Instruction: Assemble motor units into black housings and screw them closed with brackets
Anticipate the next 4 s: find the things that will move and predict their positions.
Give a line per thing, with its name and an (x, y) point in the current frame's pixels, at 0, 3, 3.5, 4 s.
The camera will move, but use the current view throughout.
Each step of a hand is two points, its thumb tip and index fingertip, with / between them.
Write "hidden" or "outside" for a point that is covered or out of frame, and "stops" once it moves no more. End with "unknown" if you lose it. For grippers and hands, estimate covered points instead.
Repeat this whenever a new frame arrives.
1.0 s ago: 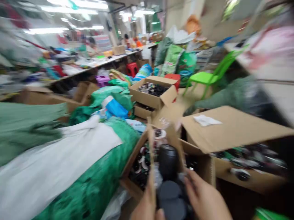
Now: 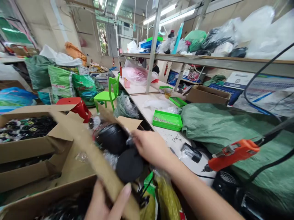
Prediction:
bundle of wired motor units with black cables: (64, 209) outside outside outside
right hand: (136, 138)/(134, 138) (89, 216)/(96, 190) (88, 211)/(92, 205) (79, 214)/outside

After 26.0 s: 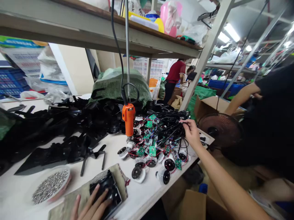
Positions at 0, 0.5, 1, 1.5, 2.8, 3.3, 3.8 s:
round black and white motor unit: (138, 174) (138, 174) (151, 171) (91, 184) (74, 191) (92, 181) (74, 193)
black plastic housing half: hidden (112, 175) (112, 175) (112, 175) (101, 196) (104, 193) (106, 192)
right hand: (180, 125)/(181, 120) (185, 139)/(185, 134) (193, 123)/(192, 119) (152, 139)/(142, 133) (97, 177)/(98, 178) (110, 176)/(110, 171) (92, 183)/(96, 176)

